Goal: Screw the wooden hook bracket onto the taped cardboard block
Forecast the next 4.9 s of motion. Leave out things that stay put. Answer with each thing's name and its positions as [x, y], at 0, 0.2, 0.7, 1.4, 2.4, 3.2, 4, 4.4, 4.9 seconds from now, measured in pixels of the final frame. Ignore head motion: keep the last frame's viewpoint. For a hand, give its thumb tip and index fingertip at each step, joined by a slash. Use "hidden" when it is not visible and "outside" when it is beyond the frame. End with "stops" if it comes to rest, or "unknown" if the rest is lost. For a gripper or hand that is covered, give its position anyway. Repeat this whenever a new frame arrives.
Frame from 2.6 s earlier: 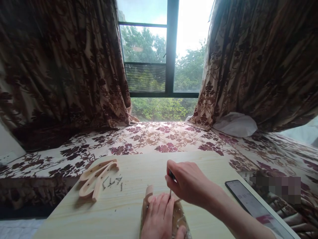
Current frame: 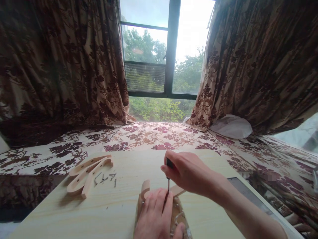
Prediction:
black-handled screwdriver: [169, 167] [172, 166] [171, 169] [171, 170] [171, 168] [172, 170] [183, 168] [180, 172] [171, 170]
right hand: [165, 166]/[170, 169] [167, 164]/[172, 166] [169, 172]/[168, 169] [170, 172]/[170, 170] [169, 166]/[171, 167] [169, 172]/[170, 172] [182, 167]/[185, 169] [178, 171]/[180, 175] [170, 174]/[172, 174]

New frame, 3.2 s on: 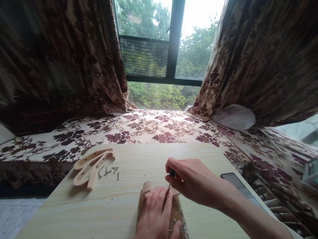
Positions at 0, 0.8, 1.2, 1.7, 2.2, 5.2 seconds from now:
black-handled screwdriver: [172, 175] [184, 175] [181, 177] [172, 176] [172, 175] [174, 174]
left hand: [173, 217]/[172, 193] [178, 216]/[172, 194] [176, 218]/[171, 194] [175, 219]/[172, 192] [172, 215]/[171, 191] [175, 210]/[171, 193]
right hand: [170, 177]/[171, 177] [182, 173]/[186, 176] [178, 176]/[180, 180] [170, 179]/[172, 180] [171, 177]/[170, 176] [173, 174]/[178, 179]

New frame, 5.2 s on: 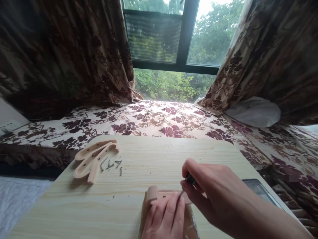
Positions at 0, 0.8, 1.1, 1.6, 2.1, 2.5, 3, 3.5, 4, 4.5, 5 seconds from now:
black-handled screwdriver: [189, 181] [185, 186] [186, 180] [183, 182] [186, 183] [181, 183] [184, 181] [185, 181] [187, 182] [185, 180] [186, 184]
left hand: [187, 224]/[182, 200] [187, 229]/[184, 200] [186, 229]/[182, 199] [187, 228]/[182, 200] [188, 230]/[185, 201] [187, 228]/[185, 200] [186, 228]/[183, 199] [189, 230]/[184, 200] [190, 230]/[182, 199] [191, 234]/[182, 200] [189, 230]/[183, 200]
right hand: [188, 182]/[195, 190] [184, 185]/[183, 184] [184, 179]/[186, 179] [185, 185]/[184, 186] [186, 183]/[185, 185] [183, 182]/[182, 183] [185, 183]/[180, 178] [185, 182]/[184, 179] [187, 183]/[186, 180] [184, 180]/[183, 177] [186, 186]/[188, 186]

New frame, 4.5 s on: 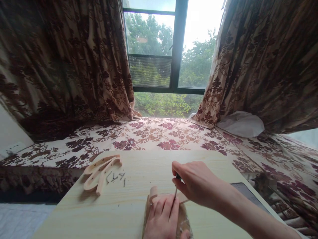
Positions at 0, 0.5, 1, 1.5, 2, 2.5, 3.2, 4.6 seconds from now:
left hand: [187, 230]/[178, 201] [185, 228]/[179, 200] stops

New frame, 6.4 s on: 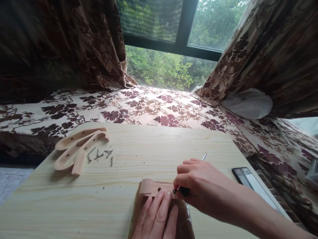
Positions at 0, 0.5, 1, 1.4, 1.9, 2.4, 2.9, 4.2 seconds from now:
black-handled screwdriver: [190, 181] [194, 180] [214, 166] [197, 176] [192, 180] [187, 171] [184, 172] [186, 174]
right hand: [179, 194]/[188, 200] [180, 195]/[191, 201] [203, 177]/[199, 176] [186, 179]/[189, 184] [182, 185]/[185, 186] [180, 175]/[183, 172] [176, 176]/[180, 171] [180, 176]/[183, 174]

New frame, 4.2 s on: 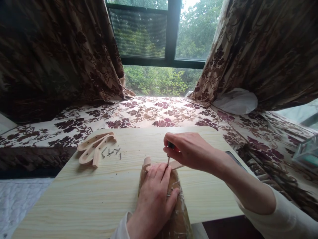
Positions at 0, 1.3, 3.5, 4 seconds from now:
black-handled screwdriver: [170, 148] [168, 147] [179, 149] [177, 149]
right hand: [166, 149]/[169, 149] [164, 145]/[167, 148] [175, 145]/[179, 150] [173, 146]/[177, 150]

